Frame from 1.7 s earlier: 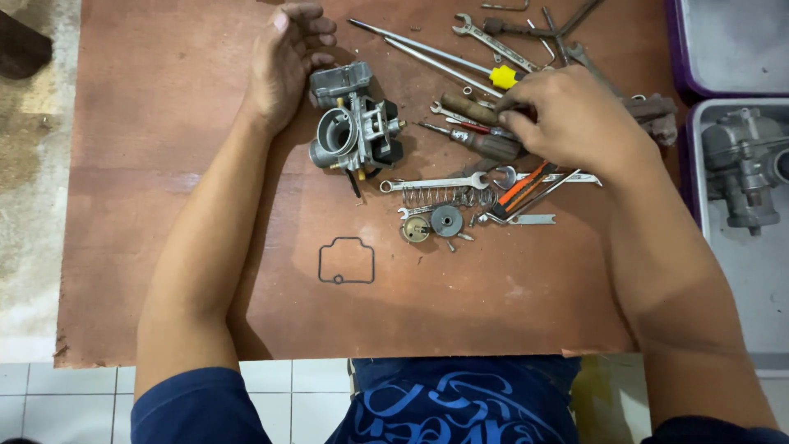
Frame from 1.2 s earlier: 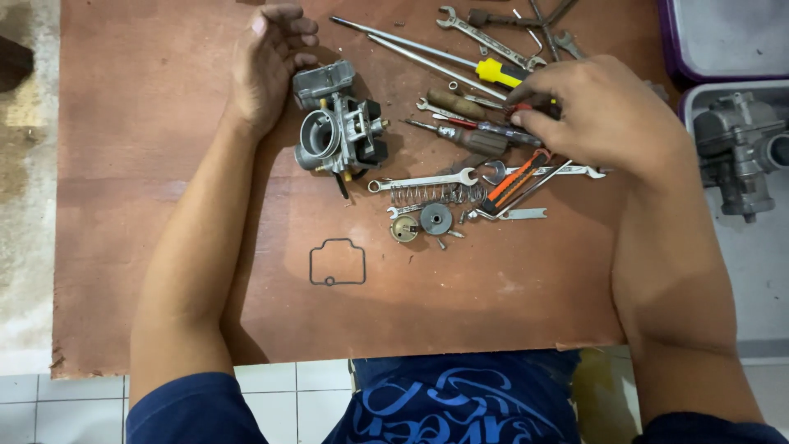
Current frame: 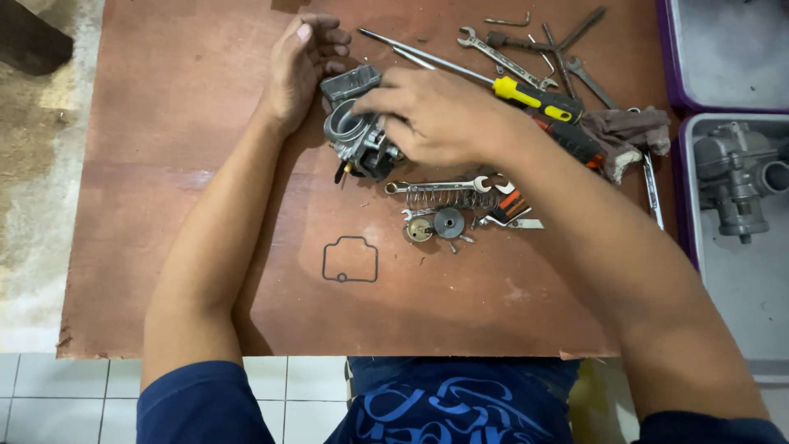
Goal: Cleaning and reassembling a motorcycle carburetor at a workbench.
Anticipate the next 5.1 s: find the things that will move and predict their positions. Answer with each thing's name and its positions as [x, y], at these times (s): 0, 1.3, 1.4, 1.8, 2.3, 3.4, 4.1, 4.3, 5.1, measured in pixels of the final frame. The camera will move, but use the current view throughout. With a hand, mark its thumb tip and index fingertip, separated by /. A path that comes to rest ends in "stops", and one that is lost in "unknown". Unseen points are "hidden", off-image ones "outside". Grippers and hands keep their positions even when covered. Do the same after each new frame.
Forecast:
open silver carburetor body: [362, 141] [384, 165] [384, 161] [381, 150] [376, 140] [366, 136] [377, 131] stops
wooden-handled pick: [478, 118] [478, 118] [478, 118] [478, 118] [478, 118] [478, 118] [478, 118] [478, 118] [461, 127]
black twin carburetor float: [385, 162] [402, 172] [396, 167] [386, 150] [379, 135] [367, 130] [377, 126] stops
left hand: [303, 32]/[334, 23] [306, 35]/[335, 24] [306, 34]/[336, 25] [303, 36]/[334, 24] [304, 35]/[335, 24] [301, 37]/[332, 28] [303, 45]/[330, 37] [310, 47]/[336, 39] [319, 76]/[342, 56]
right hand: [386, 120]/[361, 111] [407, 130]/[398, 131] [406, 127]/[397, 128] [400, 111]/[398, 123] [403, 101]/[404, 119] [407, 121]/[405, 136] [567, 84]/[558, 84] [578, 88]/[570, 84] [487, 140]/[491, 138]

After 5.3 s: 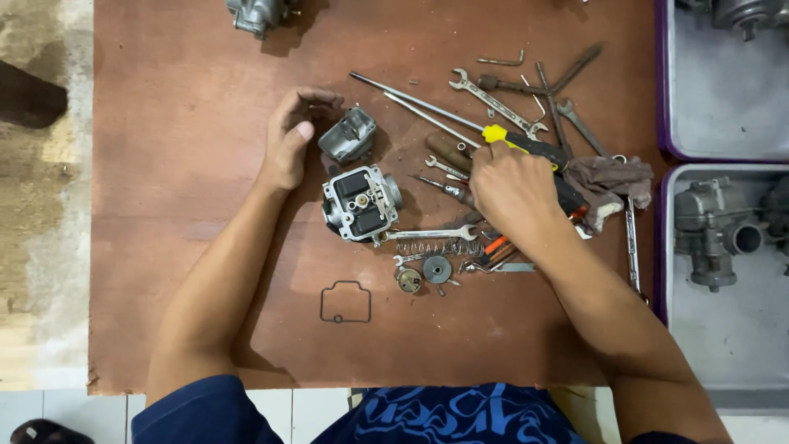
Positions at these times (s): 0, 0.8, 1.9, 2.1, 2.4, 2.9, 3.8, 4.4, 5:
open silver carburetor body: [361, 205] [361, 205] [361, 205] [361, 205] [368, 205] [376, 206] [391, 197] [389, 197] [396, 190]
grey metal float bowl: [348, 136] [353, 137] [353, 134] [353, 134] [354, 132] [361, 126] [383, 121] stops
wooden-handled pick: [452, 154] [423, 101] [382, 111] [381, 112] [391, 105] [413, 96] [418, 100] [409, 102] [427, 96]
black twin carburetor float: [360, 203] [360, 203] [360, 203] [360, 203] [367, 203] [378, 206] [391, 199] [387, 199] [394, 191]
left hand: [309, 130]/[334, 95] [325, 146]/[349, 104] [348, 193]/[366, 132] [350, 193]/[365, 132] [349, 191]/[365, 131] [352, 202]/[371, 144] [396, 241]/[401, 123] [391, 241]/[368, 116] [390, 231]/[380, 104]
right hand: [485, 171]/[491, 171] [419, 131]/[416, 126] [385, 141]/[384, 141] [384, 145]/[384, 144] [391, 143]/[387, 140] [405, 128]/[402, 125] [412, 129]/[408, 128] [399, 132]/[399, 133] [415, 125]/[414, 126]

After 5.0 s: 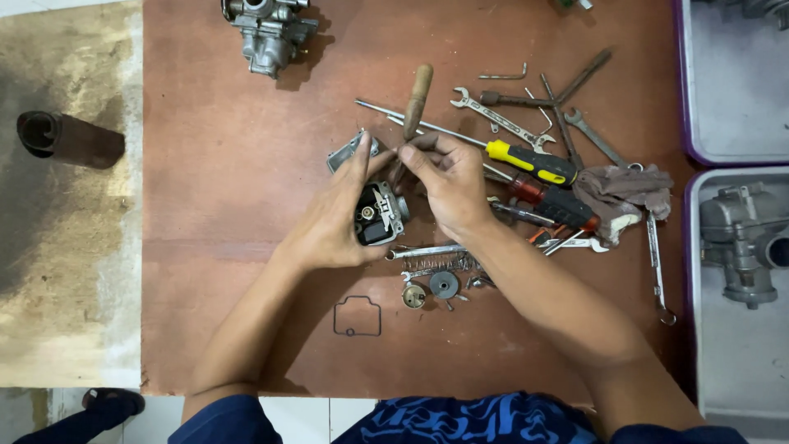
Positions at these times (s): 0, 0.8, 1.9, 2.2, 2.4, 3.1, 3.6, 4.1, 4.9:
open silver carburetor body: [377, 213] [380, 216] [382, 213] [380, 213] [380, 213] [381, 213] [380, 213] [377, 203] [379, 192]
wooden-handled pick: [413, 116] [399, 120] [362, 135] [359, 137] [359, 139] [358, 140] [360, 140] [350, 144] [352, 130]
black twin carburetor float: [374, 216] [376, 216] [379, 214] [378, 214] [378, 215] [377, 215] [378, 216] [373, 206] [375, 196]
small steel float pin: hidden hidden hidden hidden hidden hidden hidden [404, 241] [458, 291]
left hand: [386, 247]/[361, 132] [395, 250]/[359, 133] [398, 248]/[356, 135] [398, 245]/[359, 133] [399, 247]/[373, 136] [394, 246]/[376, 143] [394, 249]/[379, 145] [394, 240]/[373, 144] [388, 222]/[378, 129]
right hand: [400, 147]/[401, 146] [390, 151]/[391, 150] [371, 167]/[371, 170] [371, 172]/[374, 179] [370, 172]/[374, 178] [379, 174]/[385, 175] [405, 228]/[407, 235] [415, 257]/[417, 263] [479, 293]/[476, 284]

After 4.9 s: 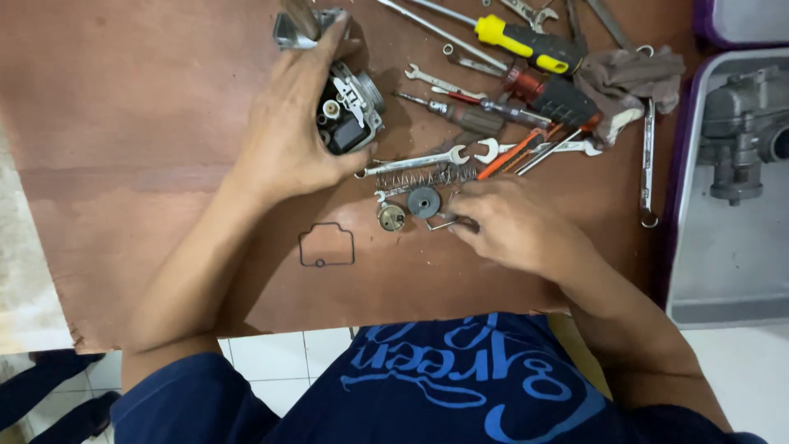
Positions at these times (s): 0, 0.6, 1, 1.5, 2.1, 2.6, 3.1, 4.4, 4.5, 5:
open silver carburetor body: [346, 111] [352, 116] [347, 120] [354, 129] [350, 130] [353, 135] [353, 141] [355, 123] stops
wooden-handled pick: [304, 22] [312, 25] [295, 15] [302, 19] [403, 100] hidden hidden [420, 109] stops
black twin carburetor float: [341, 116] [348, 120] [346, 123] [350, 130] [348, 131] [349, 136] [348, 135] [388, 234] [378, 236] [359, 230]
small steel float pin: [441, 226] [439, 235] [437, 242] [437, 242] [437, 242] [437, 242] [437, 242] hidden hidden hidden
left hand: [360, 149]/[341, 20] [365, 157]/[338, 17] [377, 152]/[300, 7] [370, 162]/[306, 22] [379, 168]/[285, 23] [387, 176]/[283, 28] [390, 181]/[280, 29] [372, 156]/[317, 38] [375, 156]/[322, 37] [373, 157]/[326, 39]
right hand: [462, 227]/[459, 218] [440, 213]/[446, 199] [385, 134]/[356, 67] [308, 37]/[308, 42] [420, 112]/[440, 86] [371, 173]/[339, 93] [371, 172]/[339, 88] [413, 255]/[384, 207] [402, 259]/[372, 209] [384, 253]/[354, 205]

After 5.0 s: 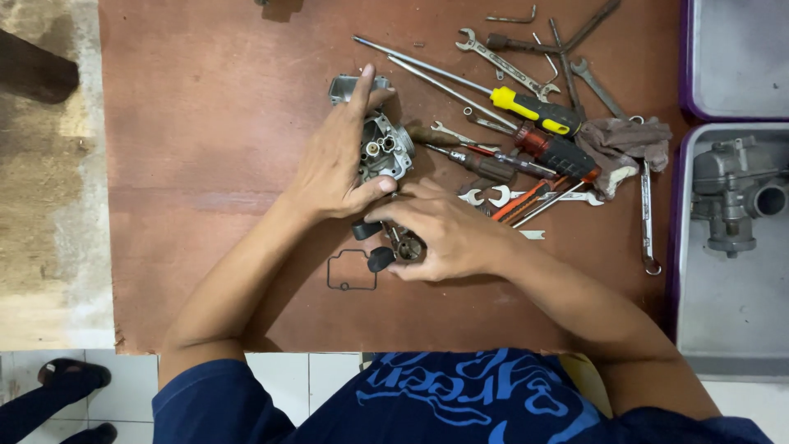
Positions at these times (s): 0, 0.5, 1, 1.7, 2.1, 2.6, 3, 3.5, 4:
brass throttle slide with needle: [408, 249] hidden hidden [427, 232] [424, 236] [425, 236] [355, 250] [357, 246] [360, 242]
left hand: [396, 177]/[363, 74] [390, 192]/[367, 75] [403, 191]/[370, 76] [404, 194]/[375, 78] [412, 201]/[374, 77] [409, 197]/[374, 77] [397, 193]/[372, 78] [401, 197]/[374, 80] [401, 187]/[372, 74]
right hand: [397, 268]/[373, 220] [385, 272]/[368, 224] [389, 276]/[377, 223] [461, 233]/[450, 195] [458, 233]/[454, 224] [432, 242]/[432, 239] [362, 252]/[368, 253] [365, 257]/[353, 234] [516, 174]/[515, 153]

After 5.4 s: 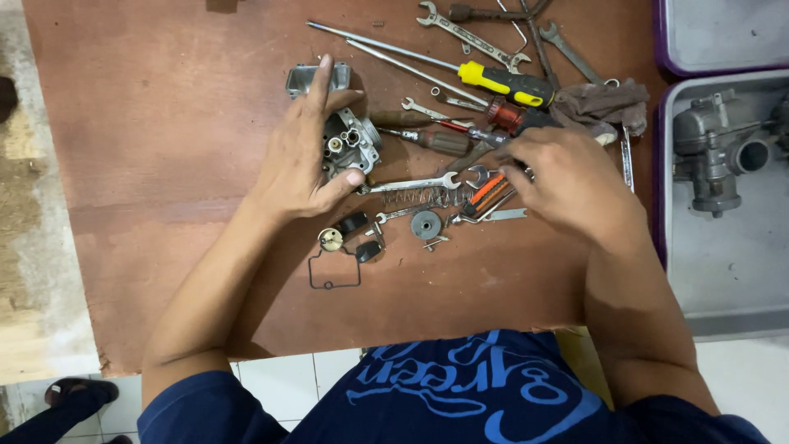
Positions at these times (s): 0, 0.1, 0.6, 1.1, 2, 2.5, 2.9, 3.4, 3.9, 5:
small silver wrench: [434, 115] [434, 115] [434, 115] [434, 115] [420, 120] [419, 113] [425, 103] [408, 128] [399, 143] [380, 151]
left hand: [364, 171]/[323, 70] [365, 170]/[323, 69] [361, 172]/[322, 70] [362, 173]/[323, 70] [382, 190]/[322, 70] [380, 195]/[323, 69] [380, 201]/[324, 68] stops
right hand: [514, 169]/[508, 155] [506, 183]/[501, 164] [453, 212]/[457, 185] [498, 142]/[521, 98] [442, 120]/[453, 114] [429, 127]/[447, 115] [432, 97]/[434, 92] [413, 126]/[417, 121] [409, 149]/[395, 137] [383, 149]/[381, 150]

